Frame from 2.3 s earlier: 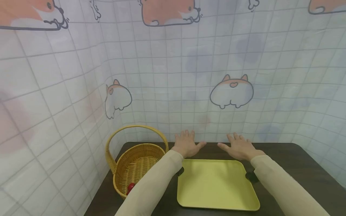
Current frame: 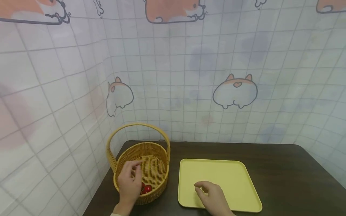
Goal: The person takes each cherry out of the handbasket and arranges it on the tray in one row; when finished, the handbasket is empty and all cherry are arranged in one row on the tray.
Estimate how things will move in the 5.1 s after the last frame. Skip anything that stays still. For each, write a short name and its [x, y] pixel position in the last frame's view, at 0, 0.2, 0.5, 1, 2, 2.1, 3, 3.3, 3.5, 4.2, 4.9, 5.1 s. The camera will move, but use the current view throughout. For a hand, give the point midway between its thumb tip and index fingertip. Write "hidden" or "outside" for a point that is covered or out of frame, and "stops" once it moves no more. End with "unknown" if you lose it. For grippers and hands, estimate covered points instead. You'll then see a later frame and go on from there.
red cherry: [141, 186] [141, 186] [141, 186] [141, 186] [141, 186] [144, 186] [144, 179] [145, 175] [151, 171] [175, 167] [189, 170] [187, 175]
left hand: [142, 161] [121, 163] [111, 160] [117, 163] [121, 165] stops
right hand: [193, 183] [185, 180] [171, 178] [153, 173] [146, 184] [146, 184] [143, 179] [144, 173] [149, 169] [173, 165] [187, 167] [185, 171]

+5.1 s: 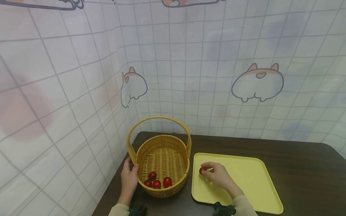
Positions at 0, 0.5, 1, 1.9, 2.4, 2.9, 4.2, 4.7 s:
right hand: [200, 166] [197, 168] [196, 168] [196, 157] [175, 162] [160, 169] [162, 178] [161, 179]

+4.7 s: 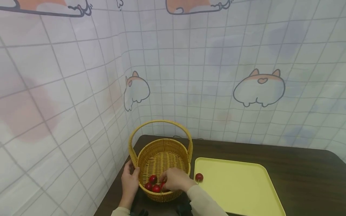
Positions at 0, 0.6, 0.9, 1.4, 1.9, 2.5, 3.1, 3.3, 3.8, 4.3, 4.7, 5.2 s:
red cherry: [163, 186] [162, 182] [164, 172] [177, 169] [197, 170] [209, 173] [210, 177] stops
right hand: [162, 183] [159, 180] [161, 170] [173, 165] [192, 166] [205, 169] [208, 173] [207, 173] [207, 173] [209, 171] [210, 163] [188, 168]

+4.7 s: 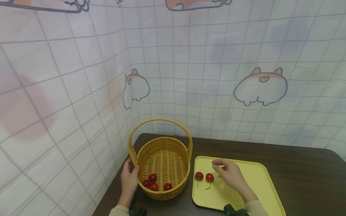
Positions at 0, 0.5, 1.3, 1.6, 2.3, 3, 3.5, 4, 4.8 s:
red cherry: [168, 187] [168, 187] [168, 187] [168, 187] [167, 182] [166, 177] [173, 173] [192, 174] [220, 175]
right hand: [209, 162] [187, 167] [164, 172] [161, 178] [162, 186] [164, 176] [170, 171] [187, 171] [215, 172]

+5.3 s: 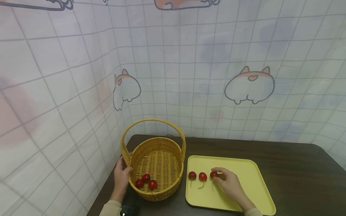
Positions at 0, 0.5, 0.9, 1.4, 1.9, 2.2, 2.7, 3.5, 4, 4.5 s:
right hand: [210, 171] [209, 173] [209, 174] [209, 174] [209, 174] [211, 170] [202, 163] [162, 171] [156, 182] [154, 182]

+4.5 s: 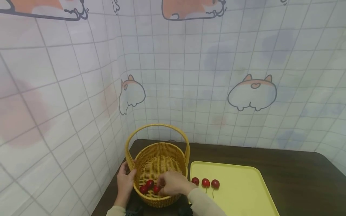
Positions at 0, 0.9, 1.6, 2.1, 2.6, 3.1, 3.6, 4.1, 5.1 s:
red cherry: [157, 190] [158, 194] [162, 179] [165, 179] [182, 170] [203, 175] [224, 178] [228, 183] [225, 185]
right hand: [158, 187] [157, 191] [161, 177] [162, 176] [178, 166] [198, 171] [219, 174] [224, 178] [222, 180]

